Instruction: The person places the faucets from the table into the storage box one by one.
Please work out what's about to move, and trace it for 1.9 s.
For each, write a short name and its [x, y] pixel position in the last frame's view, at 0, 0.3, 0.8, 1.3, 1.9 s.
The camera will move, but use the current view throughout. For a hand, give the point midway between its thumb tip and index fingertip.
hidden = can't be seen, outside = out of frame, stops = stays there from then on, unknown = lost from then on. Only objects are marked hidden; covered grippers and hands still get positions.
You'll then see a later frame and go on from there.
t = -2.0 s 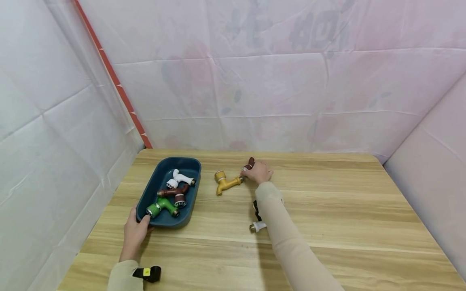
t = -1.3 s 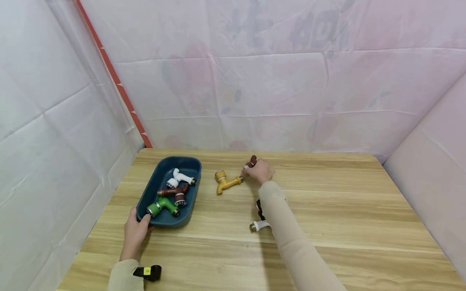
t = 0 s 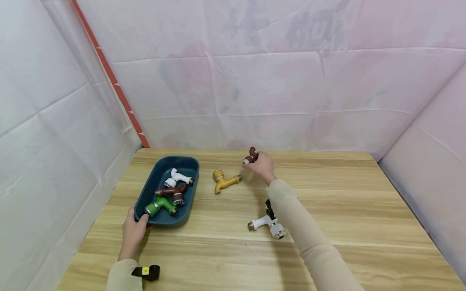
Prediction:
right hand: [256, 162] [254, 162] [252, 159] [252, 157] [247, 156]

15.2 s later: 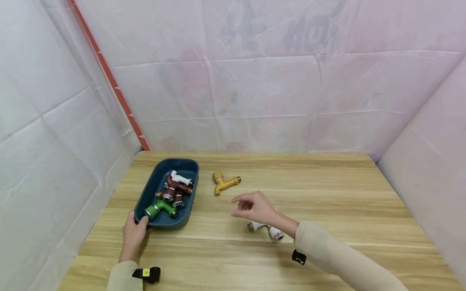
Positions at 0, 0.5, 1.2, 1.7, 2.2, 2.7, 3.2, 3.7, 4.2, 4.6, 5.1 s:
large white faucet: [267, 226] [267, 226] [267, 226] [267, 226] [268, 222] [268, 222] [271, 221] [271, 221] [271, 219] [268, 220] [266, 216]
right hand: [238, 211] [254, 212] [272, 209] [278, 214] [280, 216] [280, 217] [279, 218] [278, 218] [279, 218] [278, 218] [278, 213]

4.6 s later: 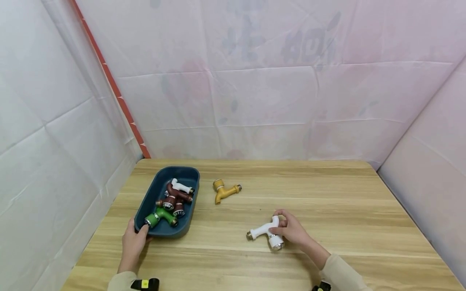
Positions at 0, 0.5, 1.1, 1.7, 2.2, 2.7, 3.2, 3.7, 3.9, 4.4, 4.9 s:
large white faucet: [268, 230] [268, 224] [267, 216] [262, 213] [255, 207] [246, 203] [240, 201] [236, 197] [234, 196] [229, 191] [223, 187]
right hand: [279, 226] [279, 221] [279, 214] [274, 209] [267, 204] [257, 200] [251, 198] [247, 194] [246, 192] [241, 187] [235, 183]

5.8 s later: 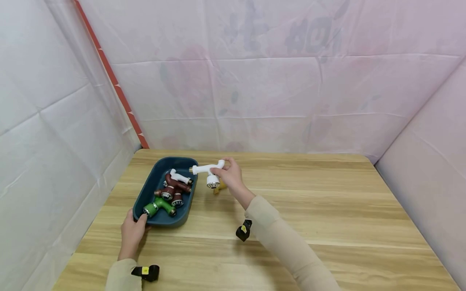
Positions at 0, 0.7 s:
large white faucet: [210, 170] [202, 164]
right hand: [221, 165] [213, 159]

